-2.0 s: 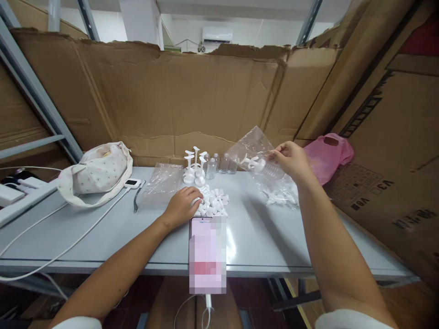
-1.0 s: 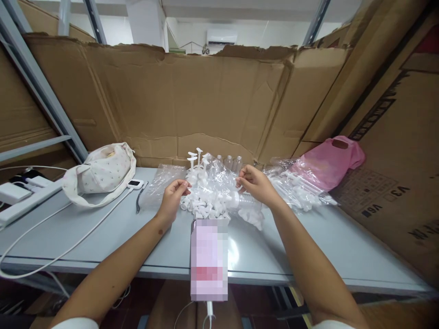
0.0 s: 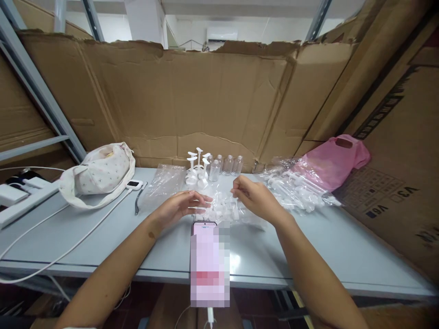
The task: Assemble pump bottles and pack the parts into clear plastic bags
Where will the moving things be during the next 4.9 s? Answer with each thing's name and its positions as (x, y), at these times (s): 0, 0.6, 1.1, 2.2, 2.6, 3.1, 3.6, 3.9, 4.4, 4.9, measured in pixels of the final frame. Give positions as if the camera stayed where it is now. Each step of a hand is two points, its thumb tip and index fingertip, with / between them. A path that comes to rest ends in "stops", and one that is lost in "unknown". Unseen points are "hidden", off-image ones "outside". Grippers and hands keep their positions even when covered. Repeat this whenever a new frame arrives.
clear plastic bag: (226, 205) (221, 211) (216, 209) (220, 177) (222, 176) (237, 168) (252, 162) (258, 159) (258, 157) (256, 154)
clear bottle body: (237, 212) hidden hidden (217, 170) (219, 175) (218, 181) (213, 186) (203, 184) (162, 166) (170, 183)
white pump plunger: (219, 206) hidden hidden (197, 186) (198, 187) (198, 193) (194, 194) (183, 189) (140, 179) (158, 196)
small white nozzle cap: hidden hidden hidden (234, 158) (235, 166) (232, 174) (228, 180) (219, 180) (181, 153) hidden
left hand: (196, 192)/(203, 204) (208, 220)/(220, 210) (209, 215)/(214, 198) (192, 185)/(199, 184) (194, 185)/(199, 185) (197, 192)/(200, 189) (193, 189)/(198, 188) (180, 185)/(187, 184) (135, 178)/(141, 172) (157, 199)/(160, 194)
right hand: (236, 191)/(237, 192) (229, 195)/(228, 201) (220, 192)/(218, 200) (233, 180)/(228, 177) (235, 178)/(232, 177) (255, 169)/(253, 168) (269, 168)/(262, 162) (270, 168)/(264, 162) (270, 167)/(265, 160) (265, 166)/(261, 163)

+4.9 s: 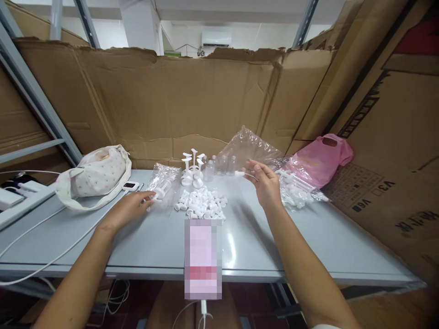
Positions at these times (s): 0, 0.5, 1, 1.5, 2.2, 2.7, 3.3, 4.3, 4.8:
clear plastic bag: (247, 154) (252, 152) (219, 184) (203, 245) (213, 253) (208, 263) (242, 249) (222, 246) (220, 225)
left hand: (154, 199)/(157, 194) (182, 185)/(185, 176) (184, 169)/(191, 174) (193, 187)/(191, 196) (193, 188)/(191, 193) (199, 199)/(202, 202) (192, 195)/(191, 201) (193, 188)/(191, 192) (195, 189)/(194, 190)
right hand: (255, 165)/(252, 162) (264, 164)/(261, 161) (233, 180)/(231, 181) (217, 188)/(215, 194) (217, 188)/(219, 194) (207, 201)/(209, 205) (226, 185)/(227, 191) (224, 183)/(222, 186) (220, 188)/(221, 191)

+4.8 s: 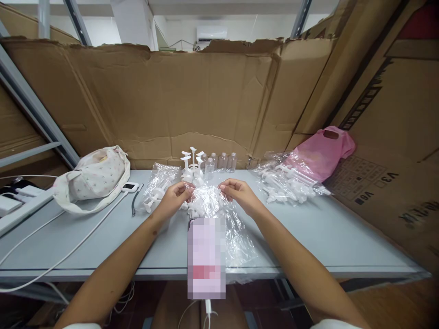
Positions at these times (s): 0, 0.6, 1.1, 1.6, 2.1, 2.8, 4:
clear plastic bag: (221, 224) (217, 200) (216, 204) (213, 189) (211, 177) (212, 163) (199, 155)
left hand: (195, 188)/(194, 189) (187, 184)/(190, 186) (196, 192)/(193, 194) (197, 193)/(192, 192) (194, 188)/(192, 191) (188, 187)/(189, 179) (196, 191)/(194, 181)
right hand: (219, 186)/(221, 189) (229, 177)/(229, 181) (227, 179)/(226, 179) (222, 183)/(223, 186) (220, 186)/(222, 189) (222, 185)/(222, 184) (214, 190)/(215, 189)

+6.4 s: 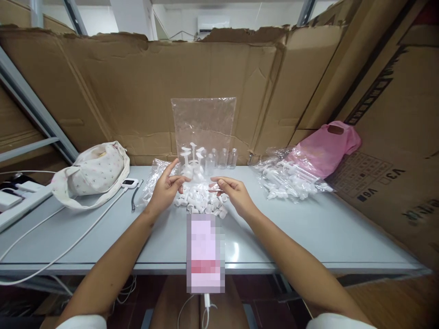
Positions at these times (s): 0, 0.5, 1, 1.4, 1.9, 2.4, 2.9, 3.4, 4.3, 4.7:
clear plastic bag: (203, 143) (191, 163) (162, 173) (157, 183) stops
clear bottle body: (156, 181) (160, 180) (136, 159) (129, 154) (158, 163) (201, 172) (209, 181) stops
white pump plunger: hidden hidden (132, 170) (130, 173) (152, 183) (193, 156) (228, 170) (234, 169) (233, 173) (232, 177)
small white nozzle cap: hidden hidden (138, 147) (130, 139) (162, 149) (178, 169) (197, 191) (198, 194) (196, 189) (194, 189)
left hand: (183, 178)/(176, 159) (170, 187)/(163, 175) (142, 163)/(134, 157) (129, 157)/(132, 155) (157, 163)/(159, 161) (182, 175)/(190, 175) (200, 193)/(198, 197) (201, 195)/(198, 211) (197, 189)/(198, 199) (190, 182)/(198, 202)
right hand: (219, 179)/(212, 179) (217, 185)/(210, 184) (189, 187)/(182, 181) (164, 190)/(164, 184) (172, 183)/(172, 175) (195, 180)/(196, 168) (211, 181)/(211, 181) (214, 187)/(214, 188) (214, 190)/(211, 179) (212, 191)/(210, 182)

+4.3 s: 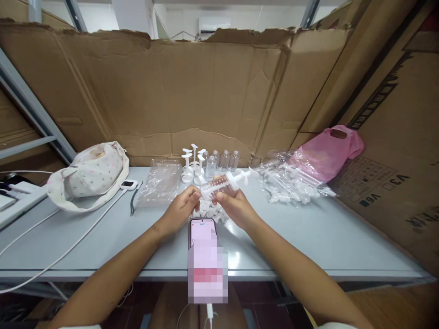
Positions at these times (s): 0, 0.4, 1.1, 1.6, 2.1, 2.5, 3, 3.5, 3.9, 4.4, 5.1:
clear bottle body: (215, 186) (215, 189) (222, 190) (223, 197) (225, 187) (215, 193) (205, 199) (205, 197) (204, 197) (198, 194) (177, 182)
white pump plunger: (239, 178) (238, 182) (241, 181) (245, 186) (248, 175) (233, 175) (223, 183) (225, 182) (229, 176) (251, 177) (211, 168)
left hand: (200, 193)/(200, 203) (193, 186)/(199, 206) (202, 194)/(196, 186) (190, 182)/(189, 202) (195, 193)/(198, 187) (211, 207)/(207, 183) (207, 205)/(206, 189) (206, 201)/(208, 187) (204, 200)/(206, 187) (199, 195)/(200, 183) (189, 186)/(188, 176)
right hand: (218, 195)/(214, 183) (215, 196)/(213, 185) (218, 191)/(217, 183) (219, 201)/(219, 180) (226, 188)/(226, 175) (215, 193)/(214, 188) (223, 184)/(221, 197) (225, 184)/(220, 194) (241, 171)/(237, 173) (260, 162)/(263, 166) (212, 167)/(211, 164)

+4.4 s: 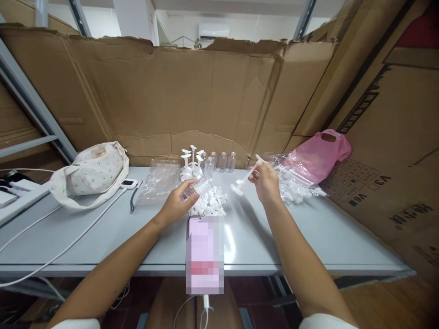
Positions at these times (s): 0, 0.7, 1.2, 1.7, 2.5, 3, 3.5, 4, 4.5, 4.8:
clear bottle body: (197, 188) (179, 178) (183, 179) (210, 171) (220, 166) stops
white pump plunger: (247, 176) (209, 169) stops
clear bag containing a pump bottle: hidden hidden hidden (281, 175) (281, 175) (283, 173) (287, 170) (258, 160) (216, 184) (215, 184)
left hand: (198, 193)/(198, 182) (188, 184)/(187, 175) (193, 187)/(184, 179) (185, 180)/(191, 178) (191, 188)/(194, 183) (193, 189)/(196, 188) (194, 191)/(198, 191) (201, 206)/(209, 199) (185, 182)/(186, 177) (187, 186)/(189, 187)
right hand: (256, 162)/(258, 166) (210, 167)/(210, 165) (208, 173)/(211, 173) (210, 178)/(214, 167) (218, 176)/(222, 173) (296, 166)/(301, 167) (313, 166)/(316, 167) (279, 157)/(281, 157) (236, 176)/(233, 178) (235, 179)/(233, 180)

